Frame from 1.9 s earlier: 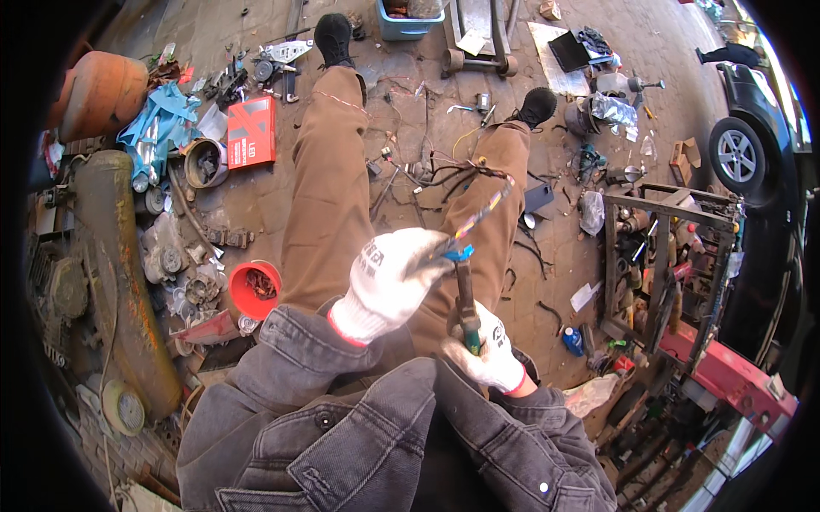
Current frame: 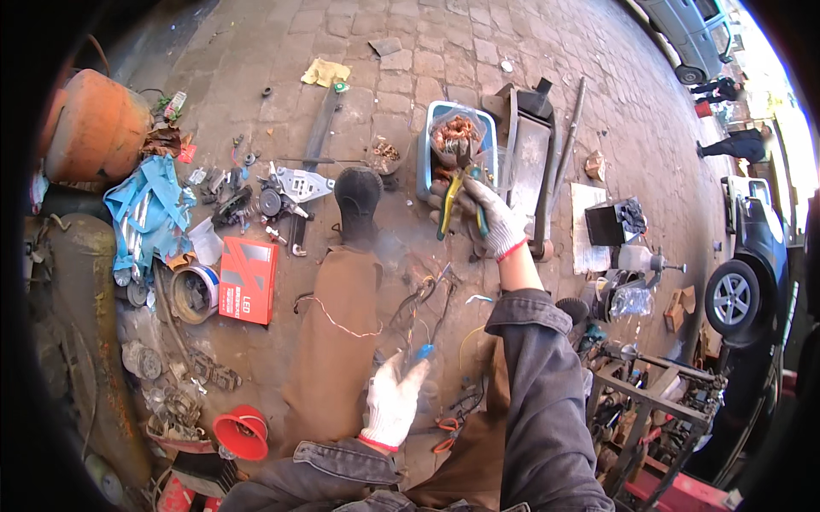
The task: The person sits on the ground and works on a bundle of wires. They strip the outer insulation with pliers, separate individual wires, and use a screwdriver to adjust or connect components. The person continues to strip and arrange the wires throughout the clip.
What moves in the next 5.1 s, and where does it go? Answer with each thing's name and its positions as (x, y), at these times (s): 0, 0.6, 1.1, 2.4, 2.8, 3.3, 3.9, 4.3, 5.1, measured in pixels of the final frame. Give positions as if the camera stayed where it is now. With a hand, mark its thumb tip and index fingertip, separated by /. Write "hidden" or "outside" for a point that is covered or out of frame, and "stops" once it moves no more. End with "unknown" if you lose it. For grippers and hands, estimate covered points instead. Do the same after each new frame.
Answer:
green and yellow handled pliers: (459, 183) (472, 220) (508, 365) outside outside outside outside outside outside
multicolored wire bundle: (410, 320) (409, 320) (462, 354) outside outside outside outside outside outside
small blue plastic connector: (425, 351) (423, 348) (457, 371) outside outside outside outside outside outside
left hand: (424, 365)/(419, 358) (424, 363)/(419, 353) (460, 402)/(464, 390) outside outside outside outside outside outside
right hand: (471, 178)/(451, 176) (459, 255)/(472, 224) (476, 394)/(484, 371) outside outside outside outside outside outside

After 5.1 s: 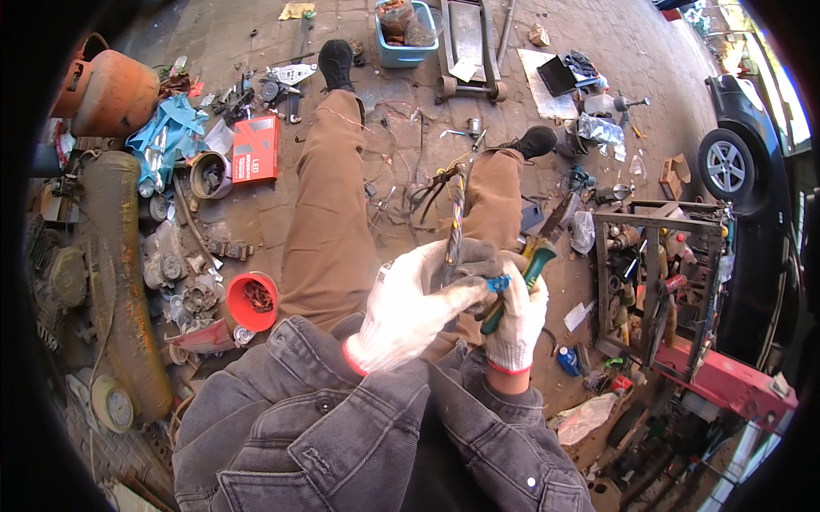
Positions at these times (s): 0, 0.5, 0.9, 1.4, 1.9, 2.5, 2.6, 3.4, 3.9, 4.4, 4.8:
green and yellow handled pliers: (534, 252) (529, 257) (530, 317) (495, 334) (483, 324) (513, 282) (501, 267) (481, 255) (465, 324) (483, 314) hidden
multicolored wire bundle: (457, 211) (446, 208) (436, 197) (449, 191) (463, 202) (406, 208) (415, 209) (375, 180) (386, 175) (423, 173) (432, 208)
small blue plastic connector: (497, 283) (498, 278) (482, 269) (468, 261) (462, 256) (433, 248) (432, 255) (436, 232) hidden hidden hidden
left hand: (482, 284)/(481, 252) (475, 280)/(475, 249) (467, 274)/(463, 242) (451, 286)/(455, 239) (445, 279)/(452, 242) (419, 246)/(425, 237) (421, 247)/(428, 242) (353, 199)/(376, 205) (362, 209)/(366, 197) (415, 230)/(412, 209) (439, 281)/(440, 247)
right hand: (503, 267)/(496, 260) (497, 283)/(488, 274) (495, 367)/(505, 320) (478, 388)/(479, 336) (471, 372)/(470, 333) (479, 308)/(481, 295) (467, 290)/(471, 271) (472, 272)/(474, 259) (474, 312)/(465, 316) (486, 313)/(485, 323) (512, 257)/(510, 240)

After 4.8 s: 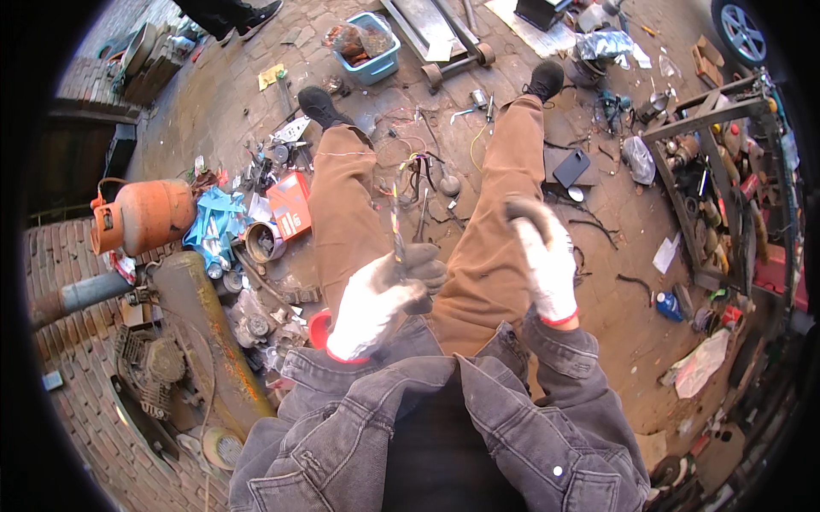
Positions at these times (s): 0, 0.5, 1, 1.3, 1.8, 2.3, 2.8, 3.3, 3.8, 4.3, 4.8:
multicolored wire bundle: (396, 218) (446, 237) (426, 242) (424, 246) (428, 246) (440, 256) (448, 267) (441, 250) (428, 220) (410, 234) (411, 227)
left hand: (418, 286)/(428, 248) (422, 326)/(426, 288) (424, 302)/(421, 266) (418, 302)/(413, 271) (423, 287)/(416, 264) (420, 304)/(417, 278) (406, 305)/(424, 299) (435, 319)/(442, 304) (420, 306)/(415, 284) (425, 298)/(410, 267) (393, 281)/(405, 251)
right hand: (521, 229)/(514, 210) (440, 265)/(416, 253) (428, 298)/(430, 254) (419, 290)/(419, 264) (438, 270)/(434, 261) (436, 296)/(437, 290) (442, 311)/(439, 299) (453, 271)/(449, 254) (423, 291)/(418, 275) (413, 275)/(415, 258) (495, 225)/(496, 215)

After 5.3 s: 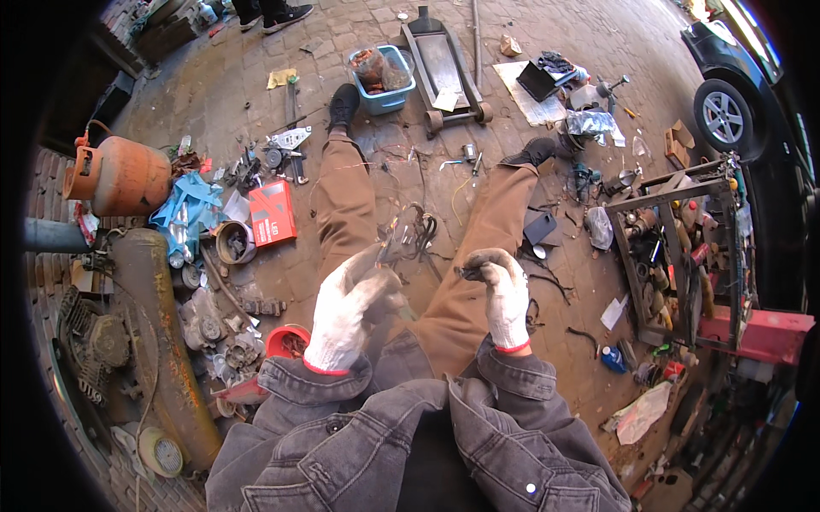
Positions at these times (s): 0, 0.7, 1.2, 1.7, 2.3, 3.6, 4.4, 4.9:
multicolored wire bundle: (395, 233) (435, 251) (491, 253) (487, 252) (469, 259) (480, 236) (491, 261) (524, 235)
left hand: (379, 276)/(381, 250) (410, 310)/(416, 282) (436, 333)/(430, 293) (418, 325)/(419, 298) (392, 288)/(404, 319) (353, 308)/(401, 321) (423, 332)/(441, 311) (423, 321)/(433, 281)
right hand: (484, 264)/(470, 260) (447, 288)/(453, 256) (461, 288)/(462, 257) (505, 250)/(479, 230) (475, 263)/(458, 248) (450, 239)/(454, 236) (523, 245)/(486, 234) (547, 228)/(534, 258)

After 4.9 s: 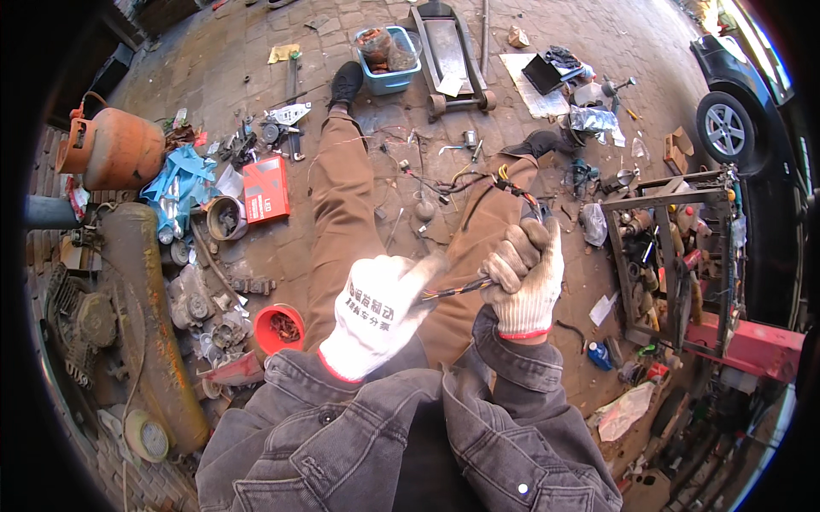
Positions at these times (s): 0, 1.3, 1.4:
multicolored wire bundle: (530, 224) (586, 227) (587, 229)
left hand: (423, 305)/(436, 265) (426, 321)/(436, 285) (423, 318)/(432, 282)
right hand: (553, 219)/(539, 248) (617, 297)/(562, 330) (614, 300)/(559, 330)

